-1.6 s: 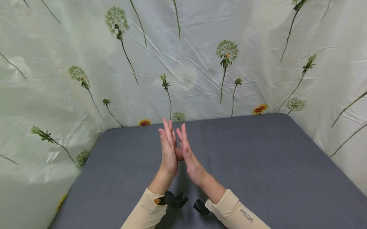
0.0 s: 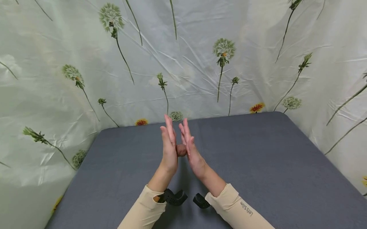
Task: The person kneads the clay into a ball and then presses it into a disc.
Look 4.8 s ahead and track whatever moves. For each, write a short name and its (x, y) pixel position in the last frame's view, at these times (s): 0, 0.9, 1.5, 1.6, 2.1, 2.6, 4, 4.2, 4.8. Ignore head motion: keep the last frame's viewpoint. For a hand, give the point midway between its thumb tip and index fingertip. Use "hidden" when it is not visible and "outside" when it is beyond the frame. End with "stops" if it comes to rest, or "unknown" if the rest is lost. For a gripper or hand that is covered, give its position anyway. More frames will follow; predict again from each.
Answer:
brown clay ball: (181, 150) (181, 150) (181, 152) (180, 151) (182, 152) (188, 151) (190, 152) (176, 153) (185, 147)
left hand: (161, 121) (162, 120) (163, 122) (164, 122) (162, 126) (170, 129) (170, 128) (159, 124) (167, 119)

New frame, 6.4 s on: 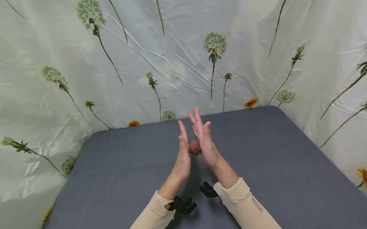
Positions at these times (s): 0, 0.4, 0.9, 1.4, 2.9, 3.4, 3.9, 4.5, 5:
brown clay ball: (195, 147) (178, 149) (181, 150) (189, 150) (200, 150) (181, 150) (177, 150) (186, 150) (188, 149)
left hand: (175, 127) (159, 121) (161, 122) (171, 127) (183, 131) (165, 125) (160, 123) (167, 125) (171, 128)
right hand: (199, 115) (186, 123) (185, 123) (191, 119) (196, 115) (182, 124) (180, 128) (187, 123) (189, 121)

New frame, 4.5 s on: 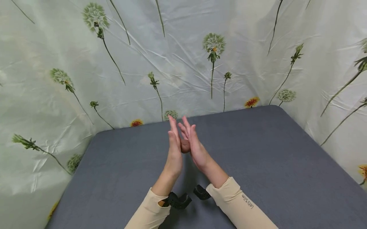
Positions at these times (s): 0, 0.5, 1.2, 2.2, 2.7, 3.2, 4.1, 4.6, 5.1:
brown clay ball: (185, 146) (188, 145) (185, 146) (196, 146) (188, 145) (178, 146) (179, 146) (181, 145) (197, 144)
left hand: (167, 122) (171, 125) (168, 125) (181, 128) (174, 126) (162, 121) (164, 122) (166, 121) (181, 129)
right hand: (186, 120) (188, 118) (186, 120) (194, 116) (188, 117) (179, 124) (180, 122) (183, 122) (196, 113)

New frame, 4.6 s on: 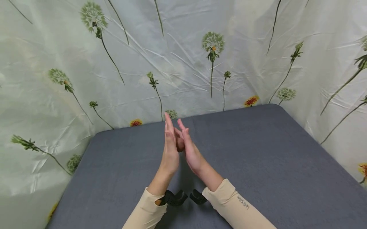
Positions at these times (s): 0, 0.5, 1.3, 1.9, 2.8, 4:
brown clay ball: (180, 144) (197, 144) (191, 143) (194, 142) (195, 141) (182, 138)
left hand: (166, 121) (181, 128) (174, 126) (180, 129) (178, 127) (161, 122)
right hand: (183, 122) (196, 113) (192, 115) (197, 113) (196, 110) (184, 115)

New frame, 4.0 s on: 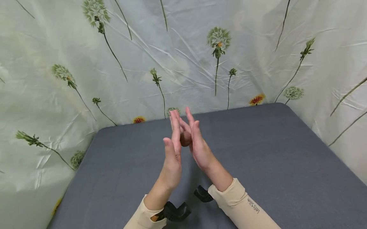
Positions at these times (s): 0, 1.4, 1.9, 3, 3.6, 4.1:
brown clay ball: (185, 139) (193, 137) (180, 138) (193, 139) (195, 141) (172, 142)
left hand: (165, 121) (176, 126) (164, 120) (177, 127) (182, 129) (156, 119)
right hand: (187, 115) (197, 111) (186, 118) (194, 113) (198, 111) (177, 124)

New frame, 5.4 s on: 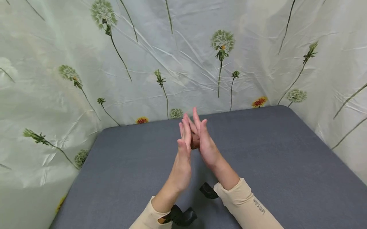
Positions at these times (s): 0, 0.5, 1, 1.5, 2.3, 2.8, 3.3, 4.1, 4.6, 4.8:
brown clay ball: (195, 141) (191, 141) (179, 142) (200, 141) (198, 141) (192, 141) (177, 143) (186, 151) (185, 148) (191, 148)
left hand: (179, 126) (176, 124) (164, 119) (187, 130) (181, 127) (176, 126) (160, 120) (168, 135) unknown
right hand: (196, 113) (194, 113) (184, 121) (202, 110) (197, 113) (193, 115) (182, 125) (188, 123) (191, 126) (192, 119)

